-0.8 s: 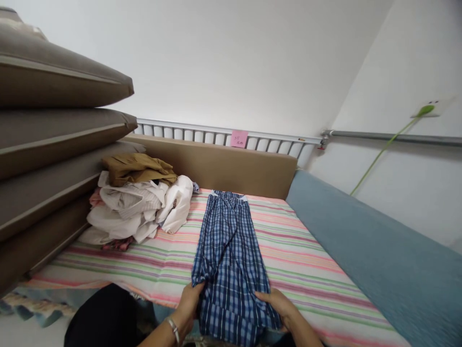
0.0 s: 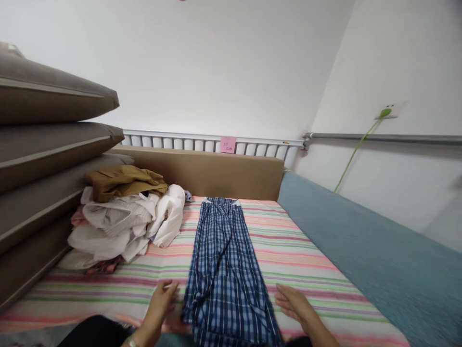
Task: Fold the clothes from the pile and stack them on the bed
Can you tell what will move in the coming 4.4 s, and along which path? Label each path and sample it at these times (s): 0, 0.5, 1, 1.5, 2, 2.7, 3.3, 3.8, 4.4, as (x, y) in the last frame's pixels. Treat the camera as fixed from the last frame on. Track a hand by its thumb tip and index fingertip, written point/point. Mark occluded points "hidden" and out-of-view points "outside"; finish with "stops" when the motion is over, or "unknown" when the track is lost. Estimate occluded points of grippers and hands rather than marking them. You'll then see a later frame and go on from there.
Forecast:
blue plaid shirt: (225, 264) (225, 264) (224, 264) (224, 258) (222, 283) (226, 280) (229, 299) (232, 288) (231, 279)
left hand: (180, 279)/(174, 282) (205, 216)/(200, 222) (214, 205)/(212, 207) (211, 205)/(209, 203) (206, 231)/(211, 228) (224, 215)/(227, 218) (216, 215)/(215, 211) (207, 216)/(207, 214) (199, 230)/(202, 233)
right hand: (275, 284)/(277, 287) (255, 229)/(254, 230) (234, 204)/(235, 207) (241, 213)/(241, 211) (243, 237)/(242, 237) (236, 222)/(234, 227) (233, 218)/(235, 220) (238, 216)/(239, 215) (255, 241)/(250, 242)

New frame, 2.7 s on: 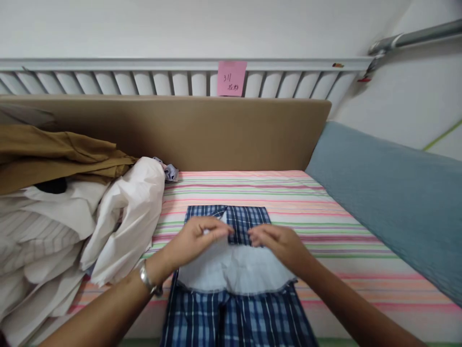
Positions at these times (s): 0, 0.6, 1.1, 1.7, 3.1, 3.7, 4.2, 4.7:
blue plaid shirt: (231, 278) (234, 293) (237, 280) (237, 280) (226, 278) (231, 287) (241, 283) (247, 270)
left hand: (226, 231)/(233, 233) (211, 209)/(210, 200) (197, 211)/(197, 206) (162, 285)/(174, 287) outside (212, 331)/(211, 290) (219, 314)/(212, 275) (212, 338)/(217, 301)
right hand: (252, 236)/(247, 242) (240, 208)/(244, 209) (251, 207)/(251, 203) (315, 310)/(297, 304) (290, 279)/(290, 288) (276, 303)/(273, 273) (262, 317)/(269, 286) unknown

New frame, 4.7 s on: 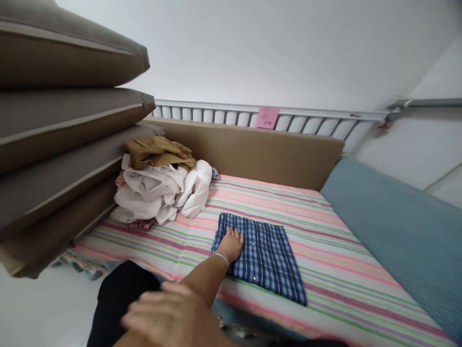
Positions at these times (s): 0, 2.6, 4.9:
left hand: (241, 244)/(243, 234) (217, 215)/(217, 221) (226, 219)/(222, 226)
right hand: outside/(128, 319) (287, 230)/(284, 237) unknown

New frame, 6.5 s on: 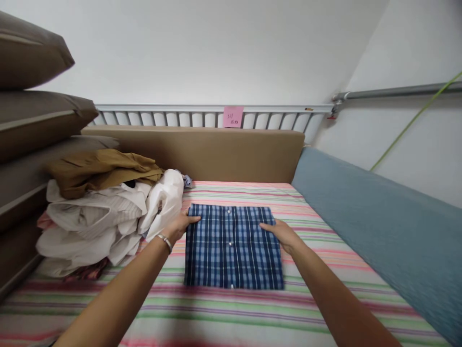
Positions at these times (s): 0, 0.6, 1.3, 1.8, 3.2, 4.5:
blue plaid shirt: (232, 245) (218, 279) (220, 284) (222, 283) (215, 281) (218, 282)
left hand: (204, 219)/(201, 215) (173, 290)/(179, 285) (168, 279)/(170, 273) (171, 274)/(170, 274) (175, 271)/(168, 276) (170, 262)/(171, 266)
right hand: (259, 224)/(257, 220) (263, 305)/(252, 301) (259, 265)/(261, 268) (262, 264)/(261, 267) (262, 298)/(264, 305) (265, 308)/(266, 305)

